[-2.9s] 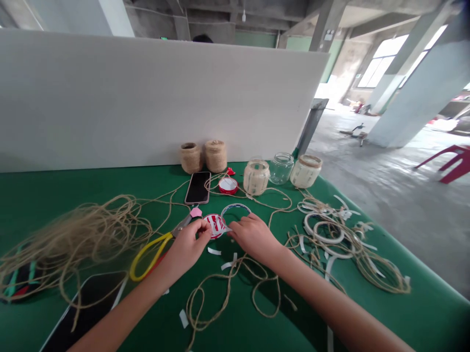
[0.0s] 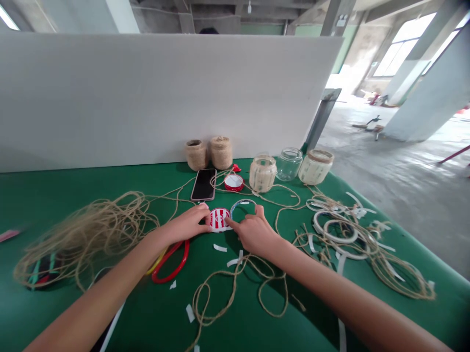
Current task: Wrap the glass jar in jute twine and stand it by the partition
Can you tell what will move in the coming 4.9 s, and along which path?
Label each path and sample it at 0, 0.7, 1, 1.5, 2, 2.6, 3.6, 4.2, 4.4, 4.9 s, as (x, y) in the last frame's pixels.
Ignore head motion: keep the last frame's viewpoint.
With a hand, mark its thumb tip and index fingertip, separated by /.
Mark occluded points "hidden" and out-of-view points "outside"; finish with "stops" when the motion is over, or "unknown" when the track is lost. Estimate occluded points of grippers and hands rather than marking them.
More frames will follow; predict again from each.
red jar lid with white tape strips: (219, 219) (220, 219) (219, 219) (218, 219) (219, 216) (216, 209) (221, 209) (218, 207) (216, 207) (221, 209)
thin white tape roll: (244, 211) (244, 212) (243, 211) (243, 211) (245, 218) (246, 213) (250, 214) (248, 219) (252, 213) (253, 213)
left hand: (213, 226)/(207, 226) (220, 227)/(214, 228) (219, 227)/(213, 229) (225, 232)/(223, 206) (220, 227)/(223, 201) (220, 222)/(212, 193) (215, 216)/(206, 197) (219, 216)/(201, 193) (219, 216)/(201, 194) (222, 220)/(204, 195)
right hand: (240, 232)/(227, 219) (242, 233)/(226, 216) (242, 232)/(227, 219) (240, 230)/(228, 219) (238, 226)/(244, 231) (239, 224)/(241, 231) (240, 230)/(240, 234) (241, 229)/(245, 235) (244, 226)/(246, 232) (247, 223)/(247, 225)

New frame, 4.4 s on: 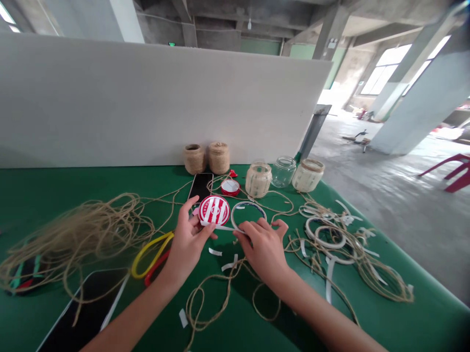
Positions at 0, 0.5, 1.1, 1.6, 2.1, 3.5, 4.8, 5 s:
red jar lid with white tape strips: (214, 210) (219, 213) (215, 214) (223, 217) (218, 217) (209, 217) (215, 219) (215, 219)
thin white tape roll: (248, 217) (249, 217) (250, 213) (253, 221) (252, 218) (249, 217) (243, 228) (244, 227)
left hand: (217, 220)/(199, 197) (220, 223)/(202, 199) (215, 224)/(201, 201) (221, 227)/(209, 204) (218, 225)/(208, 203) (211, 219)/(204, 216) (210, 216)/(210, 212) (211, 219)/(210, 213)
right hand: (240, 230)/(242, 236) (243, 227)/(243, 229) (244, 231)/(244, 236) (241, 228)/(247, 235) (242, 228)/(246, 237) (245, 235)/(245, 242) (239, 244)/(242, 250) (240, 242)/(244, 247)

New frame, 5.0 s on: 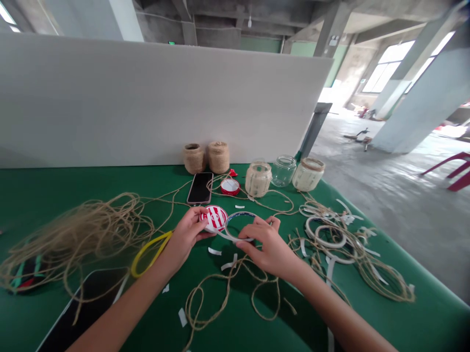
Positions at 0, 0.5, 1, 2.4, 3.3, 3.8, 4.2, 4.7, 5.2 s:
thin white tape roll: (243, 227) (242, 227) (242, 227) (251, 218) (251, 219) (250, 220) (248, 220) (246, 222) (245, 223)
right hand: (239, 241)/(243, 247) (239, 243)/(243, 248) (239, 243)/(242, 247) (245, 228)/(246, 233) (245, 227)/(247, 234) (245, 229)/(245, 235) (241, 237)/(241, 242) (240, 241)/(241, 246) (240, 240)/(242, 247)

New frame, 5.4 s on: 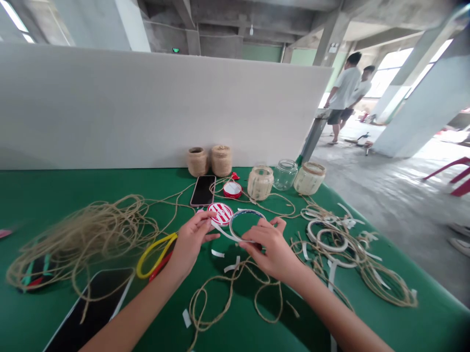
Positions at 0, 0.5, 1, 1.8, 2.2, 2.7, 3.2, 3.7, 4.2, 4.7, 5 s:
thin white tape roll: (248, 226) (251, 224) (250, 225) (250, 225) (251, 224) (251, 223) (251, 223) (253, 220) (254, 220) (256, 218) (258, 218)
right hand: (243, 243)/(245, 249) (245, 239)/(246, 246) (245, 240)/(246, 246) (245, 239)/(245, 246) (245, 238)/(246, 244) (246, 237)/(247, 244) (246, 237)/(247, 243) (248, 234)/(249, 241) (248, 232)/(249, 239) (250, 229)/(251, 236) (251, 229)/(251, 234)

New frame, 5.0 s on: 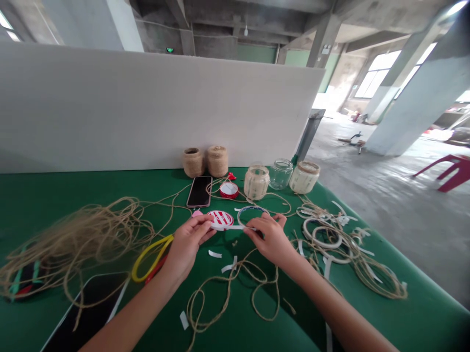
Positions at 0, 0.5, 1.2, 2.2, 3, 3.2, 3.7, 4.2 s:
red jar lid with white tape strips: (220, 219) (218, 216) (218, 216) (210, 213) (216, 229) stops
thin white tape roll: (254, 217) (252, 218) (253, 214) (248, 218) (244, 223) (245, 223) (247, 222) (246, 232)
left hand: (213, 221)/(213, 217) (213, 222)/(211, 215) (212, 221)/(210, 214) (207, 218)/(204, 216) (208, 227)/(211, 222) (213, 230)/(215, 232) (215, 233)/(216, 237) (213, 237)/(213, 242)
right hand: (248, 228)/(248, 234) (245, 230)/(246, 236) (247, 228)/(248, 234) (244, 234)/(242, 237) (242, 238)/(240, 242) (242, 236)/(241, 240) (244, 235)/(244, 239) (233, 251)/(230, 231)

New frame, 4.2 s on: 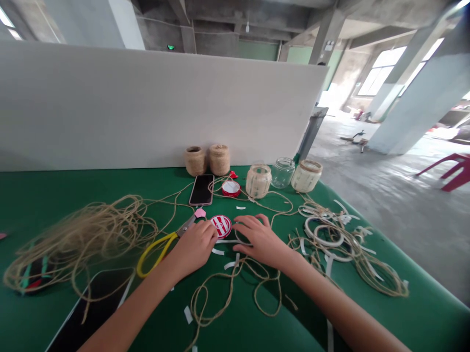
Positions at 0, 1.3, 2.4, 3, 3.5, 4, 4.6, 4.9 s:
right hand: (235, 248)/(232, 229) (227, 240)/(224, 236) (227, 239)/(227, 237) (221, 241)/(222, 234) stops

